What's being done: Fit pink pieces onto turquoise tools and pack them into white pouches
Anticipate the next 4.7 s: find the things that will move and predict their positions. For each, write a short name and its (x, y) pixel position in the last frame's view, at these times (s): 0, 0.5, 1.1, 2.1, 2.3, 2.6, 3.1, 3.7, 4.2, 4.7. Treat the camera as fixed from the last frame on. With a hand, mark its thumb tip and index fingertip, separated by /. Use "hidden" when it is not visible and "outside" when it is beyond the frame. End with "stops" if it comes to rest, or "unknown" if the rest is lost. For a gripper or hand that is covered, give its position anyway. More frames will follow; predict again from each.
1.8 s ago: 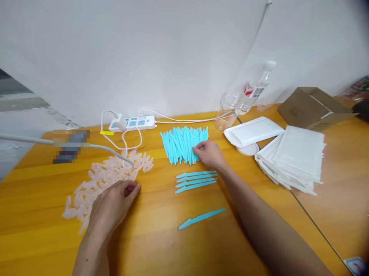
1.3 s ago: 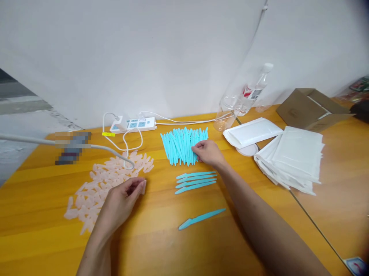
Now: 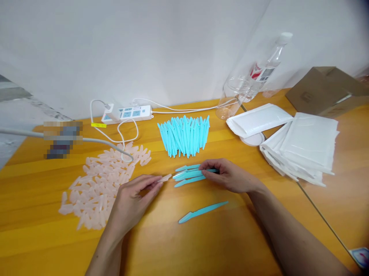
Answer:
turquoise tool: (195, 174) (196, 187) (197, 183) stops
turquoise tool: hidden hidden hidden (211, 138) (199, 166) (197, 170) (195, 174) (198, 182) (199, 189) (199, 189)
translucent pink cap: (166, 178) (181, 191) stops
translucent pink cap: hidden hidden hidden hidden (152, 171) (165, 172) (176, 177) (181, 186) (183, 193) (182, 194)
left hand: (163, 185)/(166, 179) (177, 195)/(181, 191) (175, 191)/(172, 194) (148, 171)/(149, 164) (152, 172)/(152, 165) (160, 173)/(158, 171) (170, 177)/(169, 175) (178, 190)/(177, 188) (178, 197)/(177, 202) (168, 190)/(163, 197)
right hand: (202, 173)/(201, 178) (205, 185)/(205, 191) (211, 156)/(217, 164) (210, 144)/(213, 147) (212, 167)/(210, 171) (209, 169)/(209, 174) (209, 172)/(209, 178) (209, 181)/(209, 186) (213, 186)/(214, 191) (208, 178)/(209, 182)

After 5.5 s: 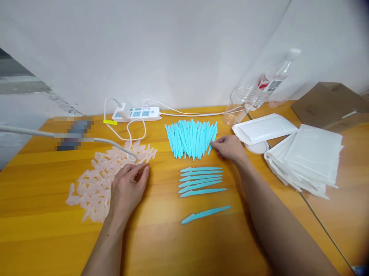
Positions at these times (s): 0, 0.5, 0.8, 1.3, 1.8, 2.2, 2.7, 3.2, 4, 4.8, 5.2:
turquoise tool: (212, 143) (225, 149) (211, 171) (210, 177) (206, 180) (207, 180) (208, 181) (208, 181) (205, 200) (205, 197) (205, 197)
translucent pink cap: hidden hidden (150, 162) (160, 173) (176, 183) (179, 183) (181, 185) (181, 184) (186, 202) stops
left hand: (147, 169)/(146, 165) (147, 167)/(147, 159) (153, 166)/(151, 163) (159, 176)/(159, 171) (173, 184)/(173, 190) (176, 184)/(176, 192) (175, 185)/(175, 192) (175, 184)/(175, 191) (188, 205)/(194, 201) (167, 182)/(169, 180) (152, 173)/(153, 172)
right hand: (212, 144)/(215, 148) (224, 152)/(227, 155) (220, 173)/(221, 177) (219, 179)/(218, 181) (216, 182)/(215, 183) (215, 183)/(214, 185) (216, 183)/(215, 184) (215, 183)/(215, 185) (213, 199)/(216, 205) (218, 144)/(221, 143) (219, 138)/(223, 140)

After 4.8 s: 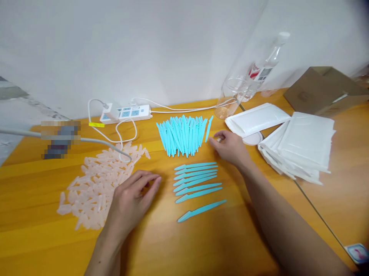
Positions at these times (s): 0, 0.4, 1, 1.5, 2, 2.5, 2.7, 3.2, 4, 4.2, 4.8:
turquoise tool: (209, 129) (213, 128) (224, 135) (196, 174) (195, 178) (198, 200) (201, 203) (201, 205) (199, 203) (200, 204) (199, 206)
translucent pink cap: hidden hidden hidden (165, 175) (179, 180) (183, 208) (187, 205) (185, 208) (186, 207) (187, 209) hidden
left hand: (159, 183)/(161, 180) (144, 175)/(145, 174) (152, 162)/(154, 162) (162, 179)/(166, 171) (175, 185)/(182, 178) (185, 213)/(189, 206) (179, 211)/(184, 204) (181, 223)/(186, 211) (182, 219)/(187, 200) (182, 222)/(187, 203) (182, 210)/(185, 190)
right hand: (211, 139)/(214, 138) (212, 133)/(217, 134) (226, 137)/(226, 140) (201, 173)/(203, 180) (200, 176)/(201, 183) (202, 202)/(202, 204) (205, 203)/(205, 203) (218, 211)/(212, 205) (211, 209)/(204, 198) (211, 212)/(204, 202) (204, 200)/(203, 185)

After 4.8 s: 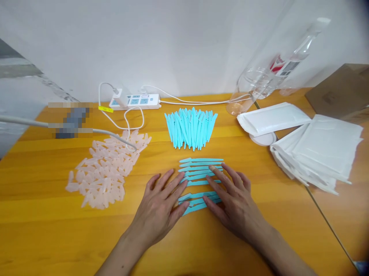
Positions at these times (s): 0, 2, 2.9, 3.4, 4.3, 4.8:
turquoise tool: (201, 159) (201, 159) (211, 159) (214, 153) hidden hidden
turquoise tool: (201, 164) (201, 164) (201, 164) (201, 164) (208, 164) (183, 154)
white padded pouch: (333, 145) hidden (278, 195) (276, 196) (265, 196) (262, 196)
left hand: (184, 201)/(189, 183) (224, 232)/(220, 195) (206, 161)/(208, 162) (210, 152)/(209, 155) (212, 165)/(214, 165) (185, 155)/(177, 123)

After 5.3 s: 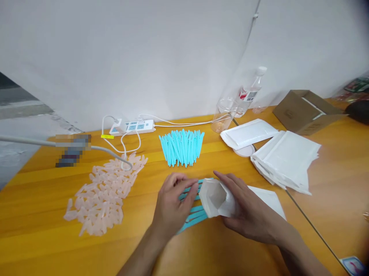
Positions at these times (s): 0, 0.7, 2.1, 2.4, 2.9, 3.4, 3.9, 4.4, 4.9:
turquoise tool: (190, 184) (197, 177) hidden hidden hidden hidden hidden hidden hidden
turquoise tool: (189, 189) (189, 189) (171, 193) hidden hidden hidden hidden hidden hidden
turquoise tool: (197, 193) (197, 193) (197, 193) (197, 193) (192, 176) (188, 194) hidden hidden hidden
turquoise tool: (198, 199) (198, 199) (198, 199) (198, 199) (198, 199) (198, 199) (194, 199) (182, 187) hidden
white padded pouch: (231, 201) (236, 200) (231, 207) (232, 210) (240, 209) (237, 212) (240, 209) (242, 209) (245, 208)
left hand: (200, 190)/(206, 185) (196, 175)/(199, 176) (165, 190)/(148, 171) (208, 214)/(215, 208) (189, 182)/(192, 176) (181, 185)/(166, 166) (202, 198)/(207, 191) (177, 182)/(164, 160) (205, 206)/(211, 202)
right hand: (228, 213)/(214, 175) (234, 212)/(220, 174) (228, 221)/(213, 181) (226, 223)/(212, 182) (237, 222)/(222, 179) (232, 225)/(216, 181) (236, 222)/(223, 179) (238, 221)/(226, 178) (242, 219)/(230, 176)

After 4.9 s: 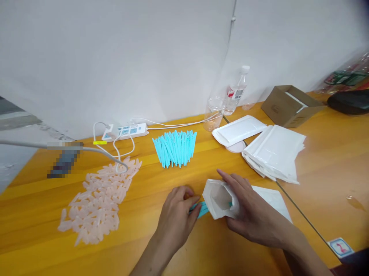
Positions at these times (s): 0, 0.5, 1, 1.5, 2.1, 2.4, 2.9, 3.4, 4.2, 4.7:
turquoise tool: (195, 206) (165, 192) hidden hidden hidden hidden hidden hidden hidden hidden
turquoise tool: (188, 215) (188, 215) (193, 210) (197, 197) (206, 200) hidden hidden hidden hidden hidden
turquoise tool: (202, 212) (202, 212) (202, 212) (202, 212) (202, 212) (198, 216) (148, 205) (188, 223) hidden hidden
white padded pouch: (234, 202) (236, 203) (235, 203) (237, 203) (224, 205) (228, 204) (227, 208) (210, 211) (250, 182) (286, 96)
left hand: (198, 204)/(204, 200) (160, 187)/(147, 167) (199, 203)/(203, 200) (192, 197)/(197, 197) (192, 207)/(195, 193) (198, 220)/(203, 210) (152, 205)/(136, 185) (181, 223)/(179, 201) (169, 213)/(157, 190) (169, 209)/(157, 189)
right hand: (233, 213)/(218, 173) (232, 215)/(218, 174) (232, 215)/(217, 174) (235, 215)/(220, 173) (220, 220)/(204, 176) (226, 217)/(211, 175) (225, 220)/(208, 177) (208, 228)/(191, 179) (236, 191)/(241, 157) (269, 120)/(265, 105)

